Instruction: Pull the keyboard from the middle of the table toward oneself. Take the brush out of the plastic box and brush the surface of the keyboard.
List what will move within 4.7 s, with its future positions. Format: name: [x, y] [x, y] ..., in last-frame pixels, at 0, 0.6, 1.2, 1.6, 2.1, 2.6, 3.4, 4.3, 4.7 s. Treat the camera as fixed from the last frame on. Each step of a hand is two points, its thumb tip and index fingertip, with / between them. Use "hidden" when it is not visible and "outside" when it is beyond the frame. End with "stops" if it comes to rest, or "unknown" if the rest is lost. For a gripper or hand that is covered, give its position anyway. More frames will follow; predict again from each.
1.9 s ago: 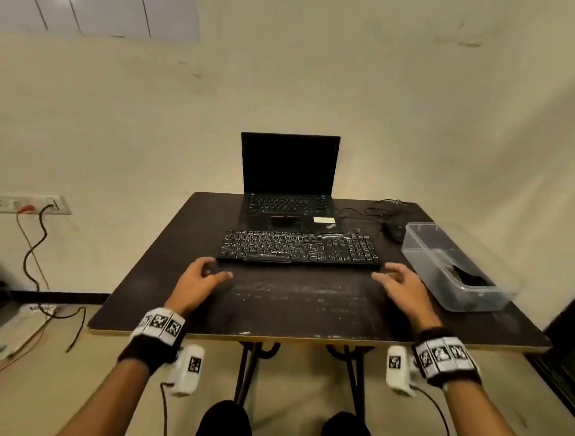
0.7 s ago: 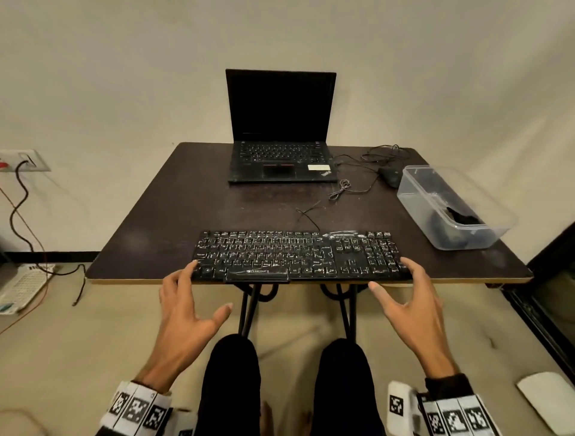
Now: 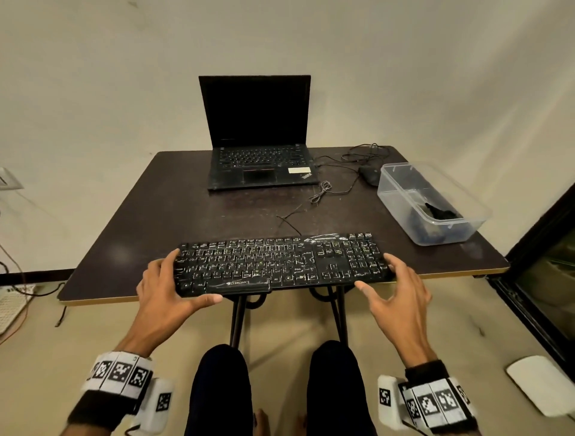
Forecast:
black computer keyboard: [282, 264] [270, 264] stops
small black brush: hidden hidden hidden hidden hidden [421, 197] [398, 232] [387, 240] [369, 242]
left hand: [219, 297]/[181, 249] [291, 307]/[263, 245] [305, 292]/[284, 232] [304, 292]/[280, 237] [296, 292]/[272, 235] [289, 292]/[268, 237] [289, 292]/[267, 239] [288, 291]/[267, 238] [268, 293]/[249, 236]
right hand: [357, 285]/[384, 256] [367, 282]/[385, 259] [452, 203]/[447, 198] [420, 209]/[429, 211] [415, 208]/[429, 209] [421, 210]/[430, 209] [392, 230]/[388, 229] [374, 248]/[378, 240] [357, 247]/[363, 236]

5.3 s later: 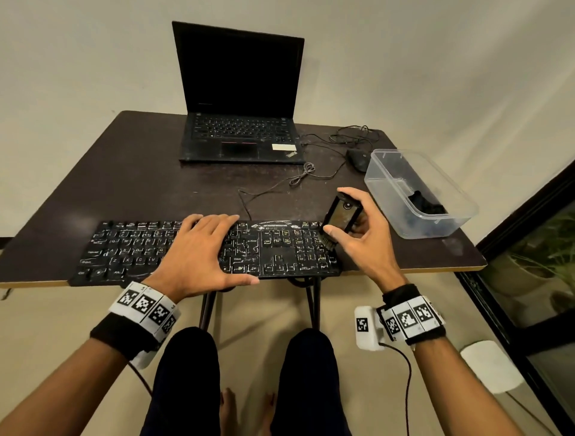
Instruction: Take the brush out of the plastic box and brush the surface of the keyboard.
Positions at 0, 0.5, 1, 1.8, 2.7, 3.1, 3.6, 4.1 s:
small black brush: [341, 217] [338, 210] [331, 206] [325, 205] [329, 207] [327, 203] [319, 198] [318, 201]
right hand: [328, 231]/[341, 194] [326, 223]/[337, 184] [320, 218]/[326, 180] [314, 222]/[322, 183] [319, 222]/[325, 182] [317, 220]/[324, 181] [310, 213]/[316, 174] [309, 216]/[315, 175]

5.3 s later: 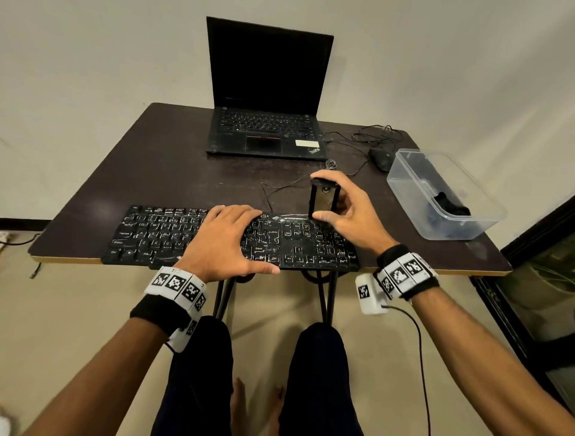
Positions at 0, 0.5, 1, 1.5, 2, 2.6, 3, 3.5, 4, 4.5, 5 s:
small black brush: [323, 201] [316, 199] [333, 204] [350, 202] [357, 201] [351, 211] [348, 205] [363, 214] [365, 220] [353, 211] [344, 205]
right hand: [316, 216]/[314, 177] [310, 213]/[308, 175] [327, 217]/[331, 178] [340, 216]/[346, 178] [347, 217]/[354, 179] [345, 224]/[346, 186] [338, 219]/[342, 181] [352, 227]/[362, 188] [354, 235]/[361, 195] [341, 226]/[348, 187] [332, 221]/[337, 182]

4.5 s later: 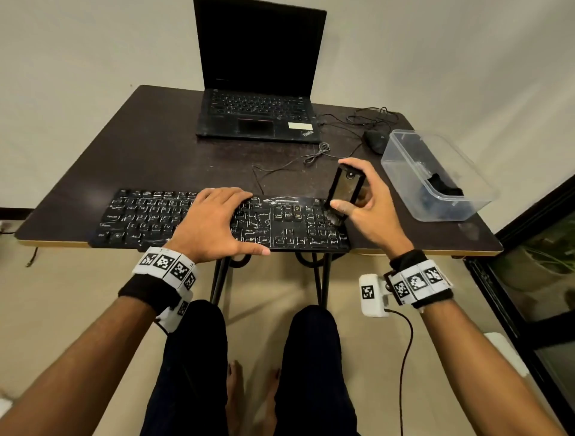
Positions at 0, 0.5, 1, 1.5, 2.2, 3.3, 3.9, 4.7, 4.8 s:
small black brush: [344, 191] [334, 186] [326, 182] [319, 182] [348, 194] [362, 214] [346, 220] [343, 214] [340, 211]
right hand: [332, 208]/[339, 167] [322, 203]/[328, 162] [315, 199]/[319, 157] [309, 198]/[311, 157] [337, 209]/[344, 167] [348, 230]/[359, 187] [336, 234]/[343, 190] [333, 230]/[331, 186] [333, 227]/[331, 184]

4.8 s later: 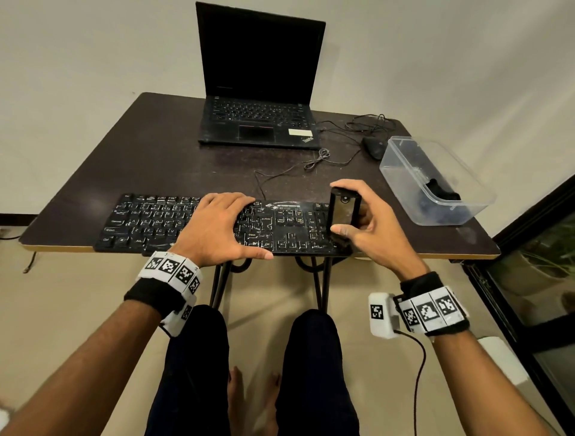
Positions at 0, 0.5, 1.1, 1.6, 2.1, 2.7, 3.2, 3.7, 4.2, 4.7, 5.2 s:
small black brush: [342, 215] [343, 217] [323, 227] [331, 219] [335, 215] [354, 206] [343, 203] [327, 201] [317, 207] [327, 198] [337, 194]
right hand: [335, 231]/[333, 189] [332, 234]/[336, 190] [314, 242]/[318, 198] [321, 236]/[325, 192] [325, 230]/[334, 188] [336, 218]/[351, 177] [329, 216]/[341, 175] [316, 215]/[322, 173] [310, 224]/[302, 182] [314, 214]/[320, 172] [323, 207]/[334, 168]

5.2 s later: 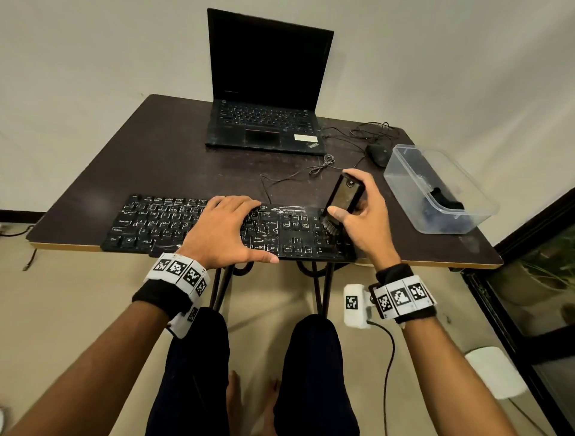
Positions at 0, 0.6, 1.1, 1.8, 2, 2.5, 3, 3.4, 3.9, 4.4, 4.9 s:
small black brush: [343, 200] [338, 194] [335, 194] [326, 183] [334, 182] [324, 183] [313, 188] [319, 183] [303, 189] [299, 188] [291, 179]
right hand: [329, 213]/[341, 174] [325, 207]/[335, 168] [327, 204]/[331, 168] [317, 196]/[321, 158] [322, 195]/[329, 159] [311, 195]/[319, 156] [304, 201]/[314, 163] [307, 195]/[323, 161] [292, 198]/[308, 162] [288, 200]/[303, 164] [278, 194]/[290, 155]

